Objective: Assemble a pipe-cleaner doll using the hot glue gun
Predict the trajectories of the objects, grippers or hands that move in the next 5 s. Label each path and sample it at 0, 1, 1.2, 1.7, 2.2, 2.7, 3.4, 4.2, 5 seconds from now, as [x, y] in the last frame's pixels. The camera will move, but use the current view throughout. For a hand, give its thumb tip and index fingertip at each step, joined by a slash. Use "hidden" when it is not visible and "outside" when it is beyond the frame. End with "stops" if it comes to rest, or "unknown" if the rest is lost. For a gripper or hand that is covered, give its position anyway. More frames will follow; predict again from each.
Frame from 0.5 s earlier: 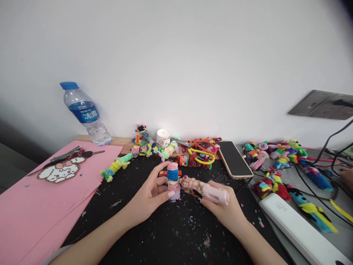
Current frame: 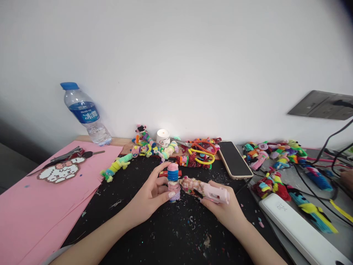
left hand: [173, 191]/[171, 163] [175, 195]/[171, 166] [176, 197]/[171, 166] [177, 199]/[172, 168] [177, 201]/[172, 168] [176, 195]/[171, 164] stops

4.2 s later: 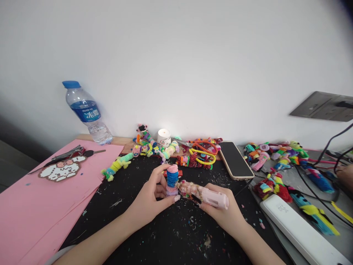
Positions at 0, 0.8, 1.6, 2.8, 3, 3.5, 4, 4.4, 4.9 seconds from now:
left hand: [177, 196]/[170, 166] [177, 197]/[170, 166] [175, 192]/[169, 165] [173, 180]/[166, 162] [174, 180]/[167, 162] [174, 180]/[167, 163] [174, 182]/[169, 164] stops

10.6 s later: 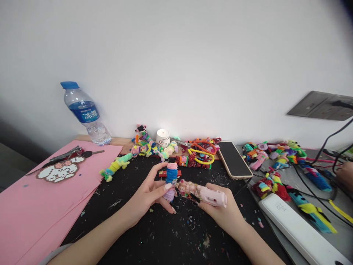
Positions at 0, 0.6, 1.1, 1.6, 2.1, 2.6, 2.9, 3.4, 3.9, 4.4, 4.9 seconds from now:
pink, blue and purple pipe-cleaner doll: [171, 182] [170, 181] [171, 181] [169, 180] [167, 178] [165, 176] [165, 176] [165, 176] [166, 179] stops
pink hot glue gun: [203, 194] [204, 193] [204, 192] [206, 187] [199, 188] [198, 185] [198, 190] stops
left hand: [172, 182]/[168, 163] [172, 182]/[168, 163] [172, 181]/[167, 162] [170, 179]/[166, 161] [168, 177]/[163, 159] [166, 176]/[162, 160] [166, 176]/[162, 160] [166, 176]/[162, 160] [168, 178]/[164, 160] stops
right hand: [199, 201]/[213, 204] [200, 200]/[213, 203] [199, 200]/[212, 204] [200, 192]/[207, 197] [203, 196]/[198, 180] [212, 199]/[200, 179] [215, 197]/[201, 181] [217, 195]/[204, 182] [215, 186]/[206, 177] [212, 183]/[206, 178] [212, 183]/[206, 180]

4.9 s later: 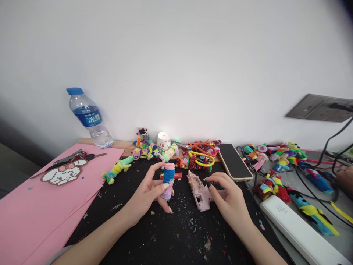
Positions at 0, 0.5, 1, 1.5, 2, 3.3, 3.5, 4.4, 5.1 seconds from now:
right hand: [212, 185]/[206, 182] [211, 184]/[207, 184] [212, 184]/[209, 187] [216, 183]/[216, 194] [217, 182]/[217, 194] [233, 171]/[233, 164] [257, 173]/[252, 169] [261, 174]/[261, 180] [255, 175]/[259, 180]

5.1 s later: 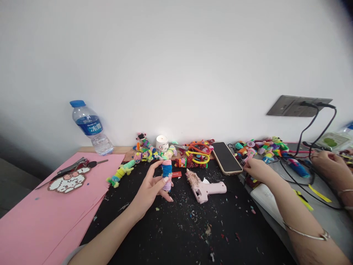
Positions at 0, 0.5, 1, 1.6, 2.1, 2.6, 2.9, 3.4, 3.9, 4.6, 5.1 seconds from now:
pink, blue and purple pipe-cleaner doll: [167, 175] [166, 175] [167, 175] [172, 182] [170, 189] [174, 200] stops
pink hot glue gun: [202, 188] [202, 188] [202, 188] [202, 188] [201, 188] [201, 188] [207, 184] [188, 165] [187, 168] [197, 157] [195, 146]
translucent glue stick: hidden hidden [236, 167] [243, 178] [221, 192] [219, 188] [230, 187] [208, 175] [208, 174] [217, 169] [239, 176]
left hand: [169, 175]/[164, 161] [169, 174]/[163, 161] [169, 175]/[164, 162] [173, 184]/[171, 168] [170, 194]/[174, 176] [168, 184]/[168, 173] [162, 179]/[163, 184] [167, 183]/[172, 183] [183, 189]/[188, 179] [209, 170]/[205, 159] [203, 150]/[202, 144]

